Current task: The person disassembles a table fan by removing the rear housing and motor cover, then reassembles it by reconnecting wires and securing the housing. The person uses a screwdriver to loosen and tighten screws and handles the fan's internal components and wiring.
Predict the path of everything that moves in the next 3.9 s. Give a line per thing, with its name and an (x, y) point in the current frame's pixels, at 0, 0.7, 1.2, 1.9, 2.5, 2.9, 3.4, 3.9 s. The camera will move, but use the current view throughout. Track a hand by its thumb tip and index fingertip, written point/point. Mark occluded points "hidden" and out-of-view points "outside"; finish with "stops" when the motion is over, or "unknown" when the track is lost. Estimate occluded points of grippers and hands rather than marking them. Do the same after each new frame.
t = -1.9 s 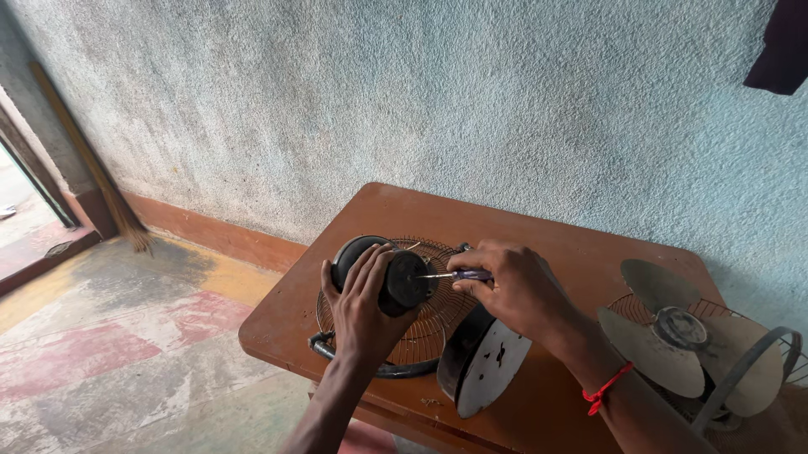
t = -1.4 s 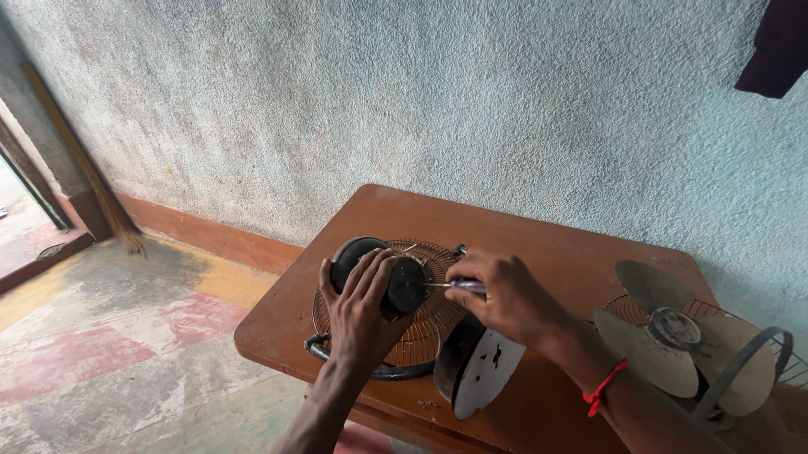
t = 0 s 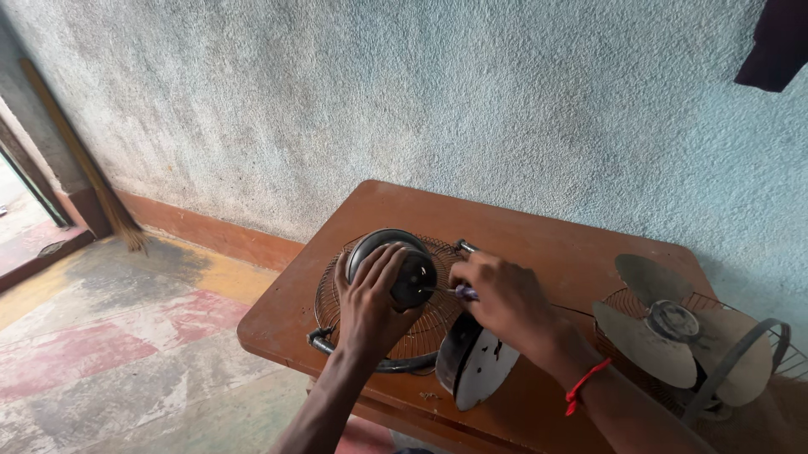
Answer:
purple-handled screwdriver: (458, 291) (462, 286) (462, 284) (461, 243) (443, 232) (443, 231) (438, 239) (427, 265)
black bell-shaped motor housing: (400, 269) (406, 274) (403, 269) (369, 256) (393, 290) (393, 277) (390, 254) (391, 268)
left hand: (423, 300)/(406, 249) (424, 298)/(385, 248) (422, 298)/(384, 246) (339, 247)/(340, 241) (327, 252)/(382, 258) (387, 278)/(377, 270) (382, 270)/(352, 257) (328, 290)/(381, 277)
right hand: (459, 293)/(459, 284) (443, 291)/(453, 287) (448, 286)/(452, 280) (449, 251)/(461, 262) (412, 263)/(439, 249) (405, 267)/(441, 256) (422, 268)/(436, 256) (435, 285)/(435, 278)

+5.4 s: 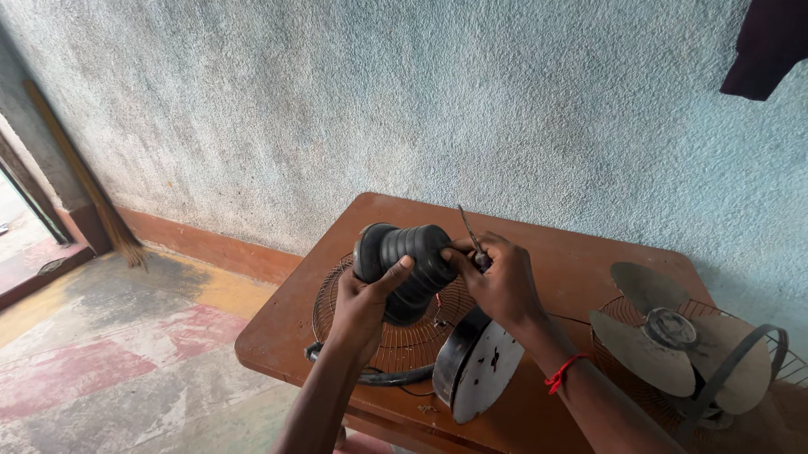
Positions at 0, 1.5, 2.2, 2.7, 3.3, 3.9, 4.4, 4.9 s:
purple-handled screwdriver: (476, 245) (481, 252) (505, 251) (503, 237) (509, 245) (526, 258) (560, 354) (535, 361)
black bell-shaped motor housing: (404, 266) (441, 270) (464, 271) (462, 269) (462, 295) (471, 308) (449, 300) (446, 298)
left hand: (406, 263)/(406, 258) (432, 265)/(425, 274) (449, 260)/(441, 269) (452, 253)/(446, 261) (450, 249)/(438, 254) (453, 252)/(440, 256) (419, 252)/(406, 254) (415, 260)/(409, 261)
right hand: (449, 255)/(452, 249) (475, 267)/(468, 253) (492, 263)/(486, 248) (487, 250)/(486, 243) (490, 266)/(486, 255) (504, 266)/(506, 259) (545, 359)/(553, 370) (533, 365)/(548, 343)

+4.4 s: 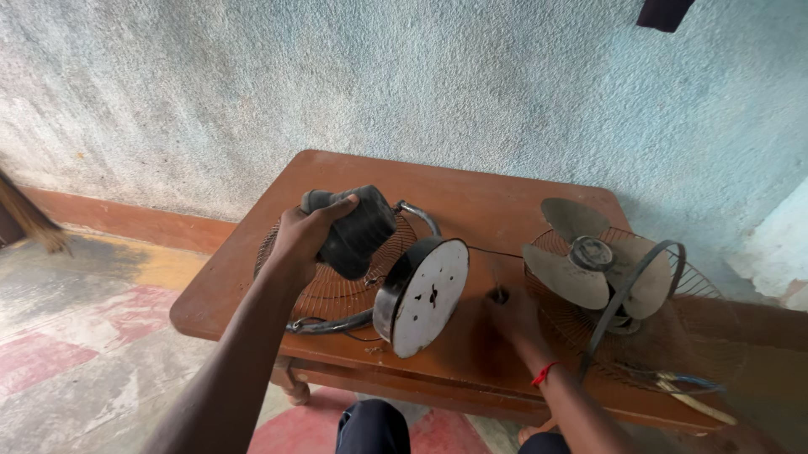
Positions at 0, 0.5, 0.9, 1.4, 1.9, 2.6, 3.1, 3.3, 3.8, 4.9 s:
purple-handled screwdriver: (499, 293) (476, 302) (483, 319) stops
black bell-shaped motor housing: (355, 231) (352, 234) (374, 235) (432, 187) (470, 207) (469, 238) stops
white metal motor cover: hidden hidden hidden (346, 229) (314, 252) (315, 257) (303, 252) (307, 245) (290, 244) (297, 260)
white capacitor with wires: hidden hidden hidden (379, 210) (343, 223) (346, 237) (394, 224) (402, 254) (421, 206) (477, 133)
left hand: (349, 202)/(338, 207) (345, 210)/(342, 214) (373, 215)/(372, 218) (304, 185)/(351, 208) (301, 219)/(316, 227) (310, 237)/(321, 241) (293, 232)/(304, 240) (302, 235)/(304, 236) (293, 233)/(287, 233) (287, 236)/(294, 241)
right hand: (485, 299)/(493, 308) (474, 306)/(488, 284) (452, 218)/(474, 187) (452, 176)/(448, 178) (474, 219)/(498, 173) (382, 208)/(385, 209) (390, 216)/(396, 207) (395, 239)/(399, 237) (420, 186)/(420, 190) (463, 135)/(472, 118)

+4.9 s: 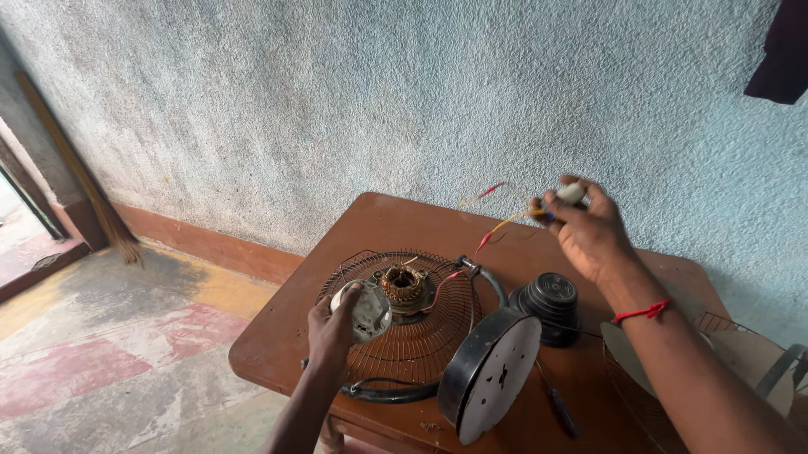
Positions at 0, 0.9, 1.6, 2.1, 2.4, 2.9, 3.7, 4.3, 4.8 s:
white metal motor cover: (362, 311) (425, 312) (451, 329) (425, 309) (393, 302) (369, 309) (435, 259) (436, 277) (438, 252)
white capacitor with wires: (567, 197) (578, 203) (519, 249) (531, 243) (538, 264) (528, 300) hidden hidden hidden
left hand: (356, 287)/(360, 290) (403, 278)/(418, 285) (436, 293)/(469, 300) (407, 280)/(423, 281) (369, 275)/(383, 274) (345, 286)/(360, 286) (355, 305)/(319, 297) (344, 311)/(324, 325) (416, 302)/(384, 275)
right hand: (551, 198)/(561, 180) (575, 193)/(566, 186) (518, 239)/(507, 236) (520, 239)/(521, 237) (525, 263)/(535, 255) (528, 284)/(530, 278) (426, 290)/(436, 240) (431, 304)/(438, 257) (425, 269)/(451, 237)

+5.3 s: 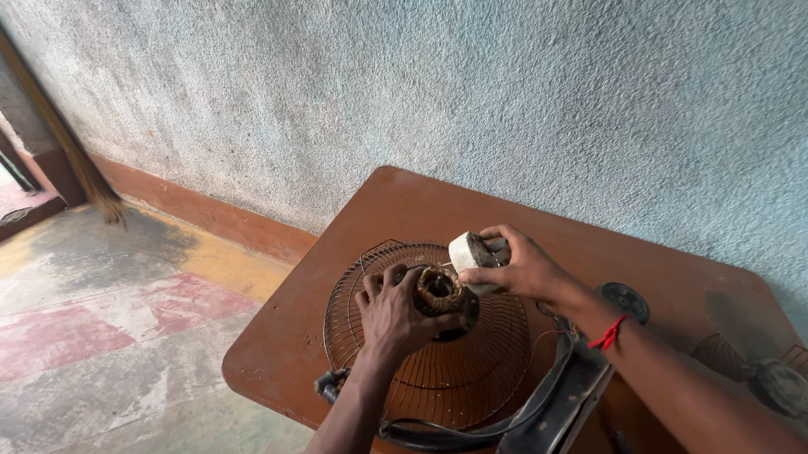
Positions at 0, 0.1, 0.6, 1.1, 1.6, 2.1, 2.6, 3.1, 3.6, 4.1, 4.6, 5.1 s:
white metal motor cover: (476, 260) (469, 259) (462, 257) (466, 263) (462, 263) (481, 271) (544, 238) (559, 264) (592, 309) (588, 309) (593, 299) (621, 289)
table fan body with wire grille and base: (444, 351) (444, 351) (444, 351) (444, 351) (438, 341) (440, 332) (477, 296) (520, 336) (570, 385) (523, 327) (497, 311) (519, 311)
left hand: (461, 329)/(422, 275) (460, 328)/(422, 271) (419, 278)/(419, 264) (326, 293)/(318, 326) (338, 306)/(314, 337) (352, 286)/(332, 317) (411, 193)/(381, 248) (527, 261)/(448, 297) (591, 395)/(515, 423) (438, 312)/(461, 308) (491, 337)/(505, 314) (482, 303)/(489, 288)
right hand: (463, 281)/(480, 240) (460, 278)/(472, 235) (451, 277)/(461, 231) (452, 281)/(463, 235) (451, 280)/(463, 238) (471, 281)/(470, 240) (543, 249)/(533, 196) (563, 268)/(550, 215) (587, 331)/(583, 258) (587, 334)/(585, 259) (581, 310)/(573, 243) (625, 294)/(604, 239)

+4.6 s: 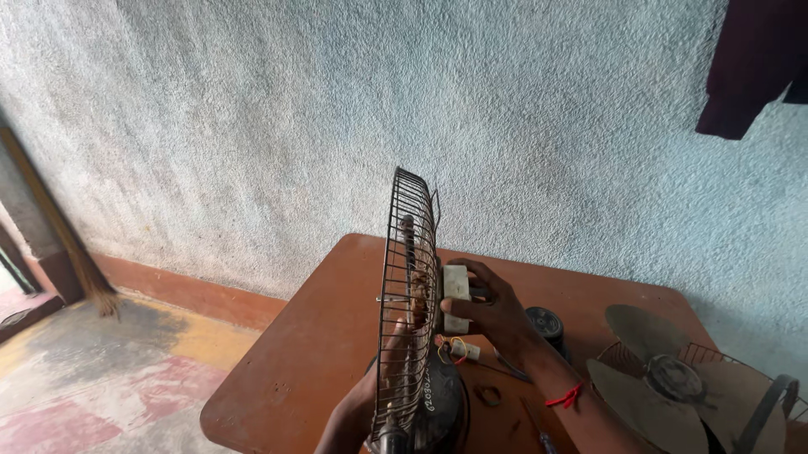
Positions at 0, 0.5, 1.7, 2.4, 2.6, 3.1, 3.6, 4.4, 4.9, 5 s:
white metal motor cover: (457, 298) (484, 292) (492, 298) (483, 294) (479, 294) (472, 295) stops
left hand: (409, 343)/(428, 329) (397, 316)/(411, 308) (403, 298)/(402, 292) (407, 305)/(403, 291) (406, 304)/(414, 290) (410, 308)/(420, 293) (408, 310)/(421, 296) (404, 302)/(417, 290) stops
right hand: (443, 303)/(447, 263) (481, 293)/(475, 260) (507, 288)/(473, 278) (496, 290)/(471, 266) (493, 297)/(473, 266) (485, 302)/(469, 268) (496, 270)/(479, 306) (496, 273)/(475, 267) (513, 271)/(520, 339) (496, 278)/(530, 318)

